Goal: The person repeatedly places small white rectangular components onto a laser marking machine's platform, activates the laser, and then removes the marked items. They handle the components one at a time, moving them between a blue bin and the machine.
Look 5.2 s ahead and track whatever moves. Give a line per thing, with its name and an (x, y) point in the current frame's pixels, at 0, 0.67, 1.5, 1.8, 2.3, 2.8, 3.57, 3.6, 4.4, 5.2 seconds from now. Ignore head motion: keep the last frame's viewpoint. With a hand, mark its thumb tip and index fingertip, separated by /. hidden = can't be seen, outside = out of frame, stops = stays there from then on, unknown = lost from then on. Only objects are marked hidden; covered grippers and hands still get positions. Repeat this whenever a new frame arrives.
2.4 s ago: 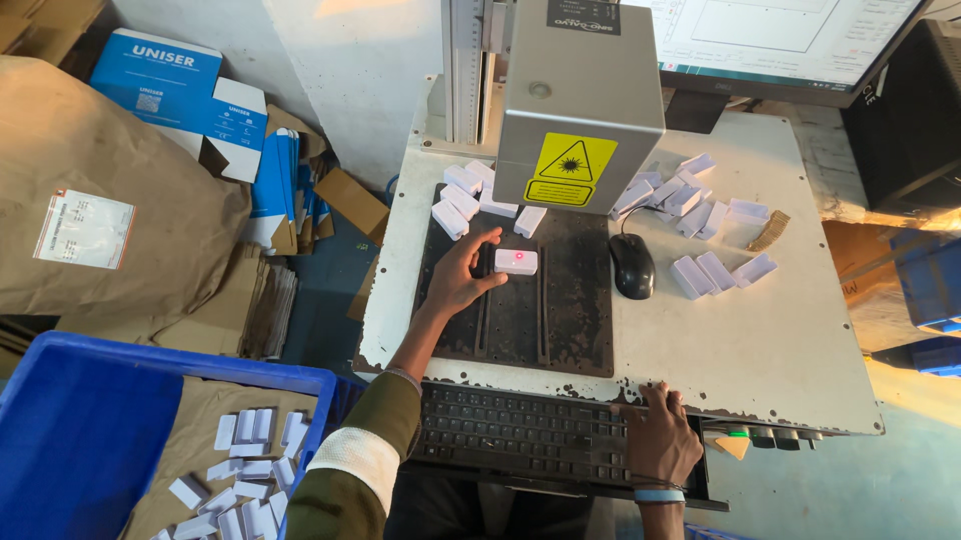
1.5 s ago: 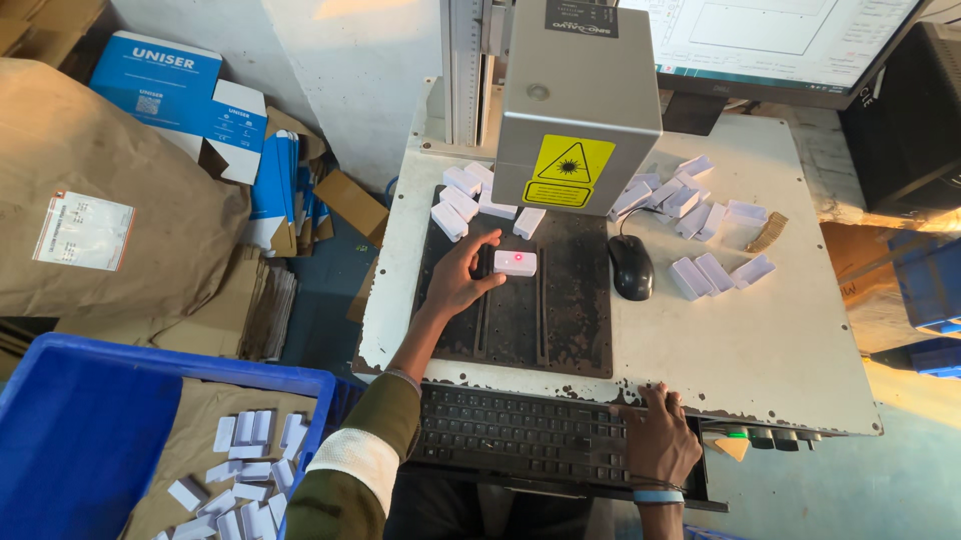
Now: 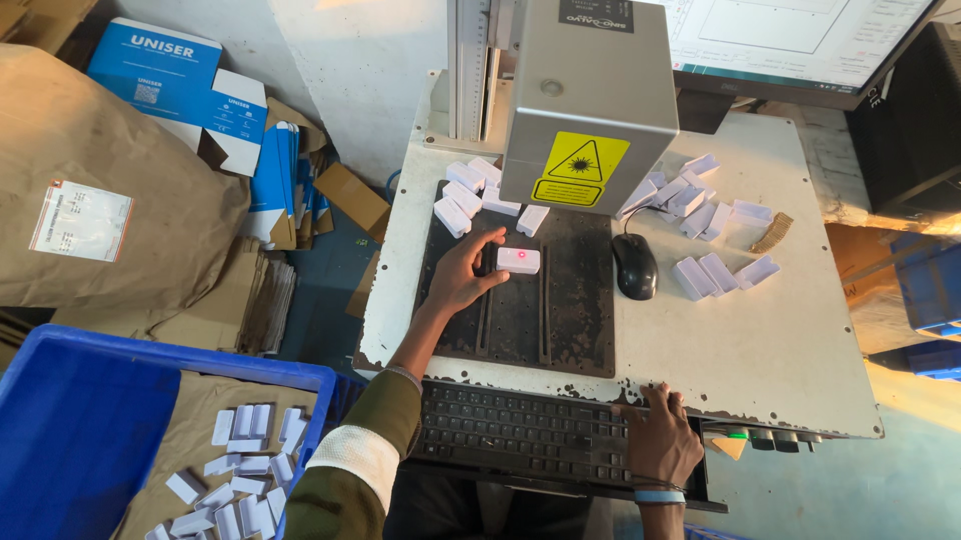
small white rectangular plastic component: (518, 260) (518, 260) (518, 260) (518, 260) (518, 260) (518, 261) (484, 218) stops
small white rectangular plastic component: (694, 278) (694, 278) (694, 278) (694, 278) (694, 278) (694, 278) (694, 278) (694, 278) (691, 274) (691, 308)
left hand: (509, 278)/(503, 228) (509, 279)/(501, 228) (507, 278)/(501, 228) (507, 278)/(501, 228) (508, 278)/(501, 228) (509, 278)/(502, 228) (482, 237)/(471, 216) (480, 236)/(471, 216) (478, 245)/(479, 227) (484, 248)/(488, 232)
right hand: (617, 405)/(649, 390) (620, 405)/(650, 390) (620, 405)/(647, 389) (621, 406)/(645, 391) (617, 404)/(647, 389) (620, 405)/(647, 390) (621, 404)/(647, 388) (620, 404)/(647, 389) (685, 294)/(696, 286) (674, 316)/(695, 309)

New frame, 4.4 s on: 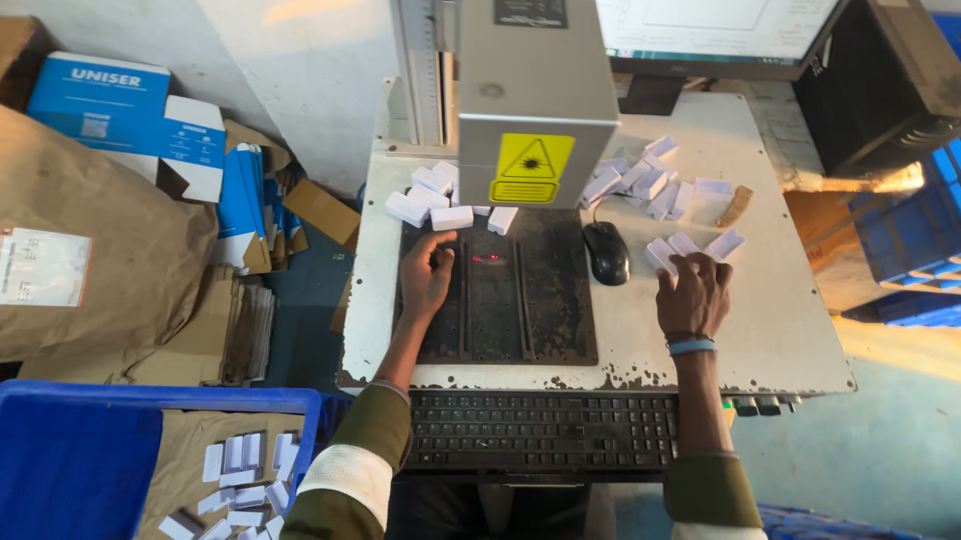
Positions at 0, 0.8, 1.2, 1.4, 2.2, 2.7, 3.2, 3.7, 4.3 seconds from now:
small white rectangular plastic component: (664, 253) (667, 287) (513, 261) (500, 262) stops
left hand: (454, 248)/(453, 230) (460, 250)/(462, 234) (483, 279)/(477, 237) (486, 280)/(480, 237) (487, 278)/(482, 241) (485, 279)/(481, 239) (485, 278)/(482, 240) (486, 277)/(483, 237) (436, 244)/(456, 241)
right hand: (660, 274)/(670, 265) (652, 296)/(672, 287) (515, 276)/(533, 252) (502, 276)/(520, 261) (511, 278)/(523, 244) (511, 277)/(528, 232) (511, 277)/(522, 243) (511, 278)/(518, 244) (598, 421)/(605, 422)

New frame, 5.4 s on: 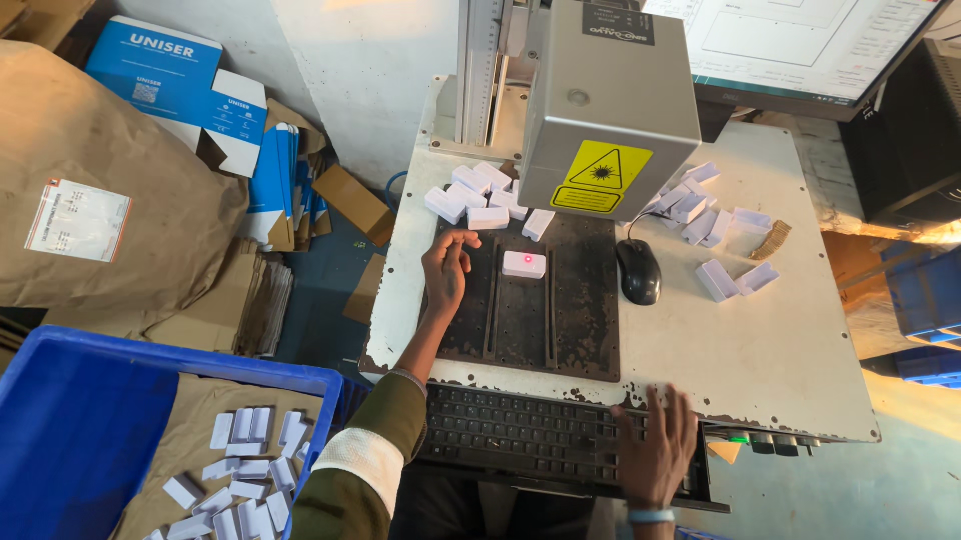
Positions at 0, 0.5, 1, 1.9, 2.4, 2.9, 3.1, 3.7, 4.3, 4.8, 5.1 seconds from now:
left hand: (458, 226)/(477, 229) (463, 234)/(475, 240) (468, 245)/(474, 246) (455, 251)/(462, 259) (455, 250)/(465, 258) (456, 261)/(462, 265) (457, 264)/(462, 266) (455, 265)/(463, 268) (455, 260)/(463, 265) (455, 257)/(466, 263) (462, 246)/(473, 246)

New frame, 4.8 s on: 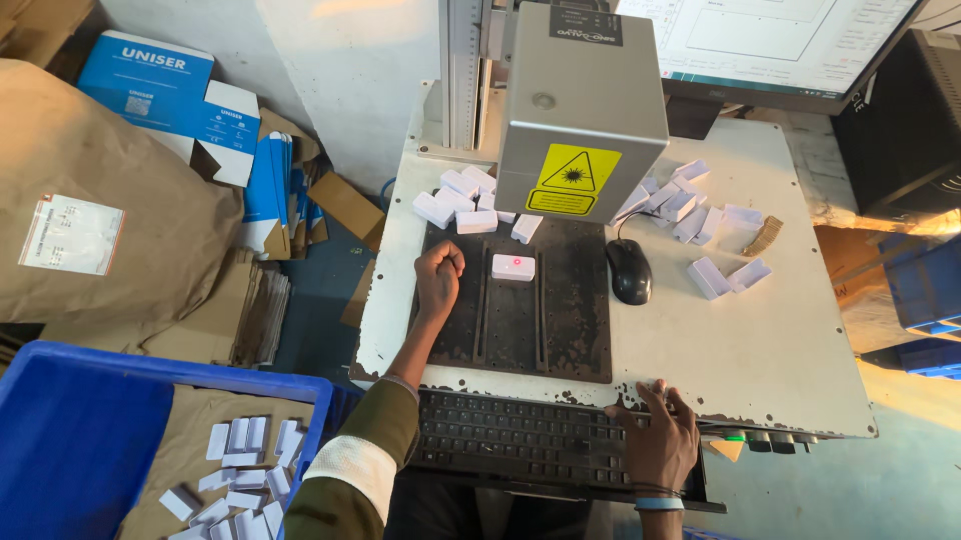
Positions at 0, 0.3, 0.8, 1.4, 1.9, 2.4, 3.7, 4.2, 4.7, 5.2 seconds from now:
left hand: (448, 261)/(459, 267) (455, 250)/(466, 249) (465, 239)/(462, 242) (458, 254)/(462, 255) (452, 252)/(466, 254) (447, 267)/(458, 272) (453, 261)/(466, 264) (455, 252)/(468, 251) (456, 246)/(468, 244) (466, 253)/(472, 241)

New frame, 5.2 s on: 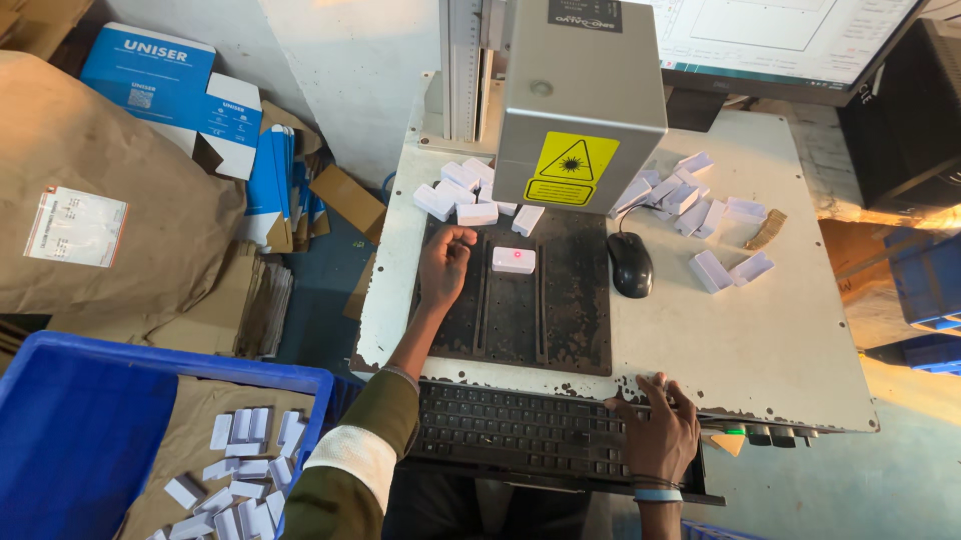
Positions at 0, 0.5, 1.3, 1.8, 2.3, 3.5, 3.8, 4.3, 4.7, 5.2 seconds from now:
small white rectangular plastic component: (514, 260) (514, 260) (514, 260) (514, 260) (514, 260) (514, 260) (514, 260) (469, 193) (466, 179) (466, 179)
left hand: (467, 246)/(473, 234) (480, 255)/(483, 233) (480, 254)/(489, 236) (504, 272)/(500, 231) (509, 278)/(501, 233) (503, 275)/(500, 234) (504, 273)/(504, 235) (468, 228)/(458, 206) (470, 235)/(471, 216) (480, 243)/(483, 229)
right hand: (608, 402)/(639, 380) (607, 400)/(639, 379) (608, 401)/(642, 379) (610, 402)/(644, 380) (610, 401)/(641, 380) (608, 402)/(640, 381) (608, 402)/(641, 380) (610, 402)/(642, 379) (617, 392)/(642, 377) (696, 285)/(711, 269)

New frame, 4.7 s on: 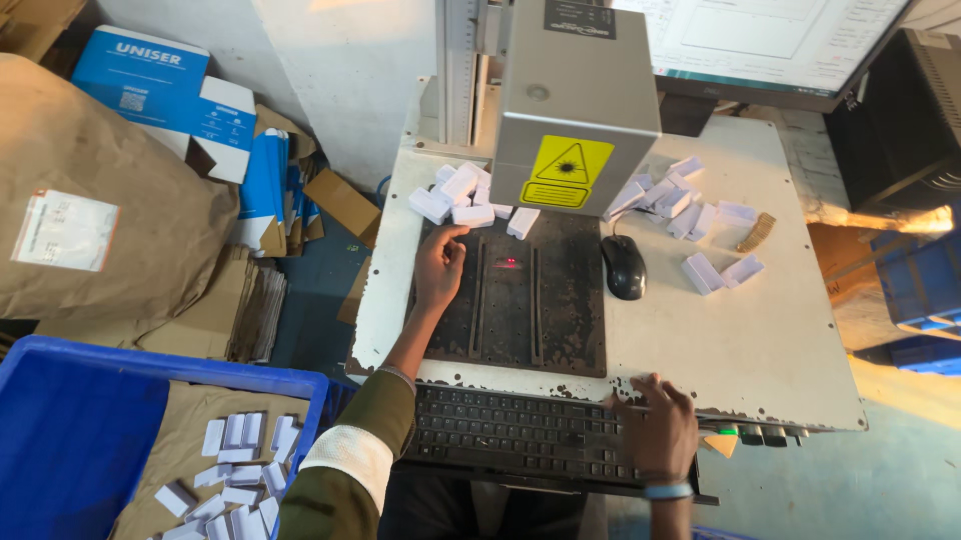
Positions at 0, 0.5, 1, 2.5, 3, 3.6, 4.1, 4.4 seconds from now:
small white rectangular plastic component: (701, 273) (702, 272) (597, 265) (514, 265) stops
left hand: (465, 238)/(466, 219) (475, 246)/(478, 233) (485, 255)/(484, 238) (499, 279)/(499, 245) (497, 280)/(499, 245) (499, 281)/(498, 244) (453, 237)/(464, 227) (429, 237)/(441, 231)
right hand: (612, 394)/(637, 379) (688, 288)/(703, 272) (599, 271)/(634, 246) (526, 280)/(543, 240) (524, 280)/(536, 245) (524, 282)/(536, 245) (592, 387)/(596, 384) (577, 469)/(589, 454)

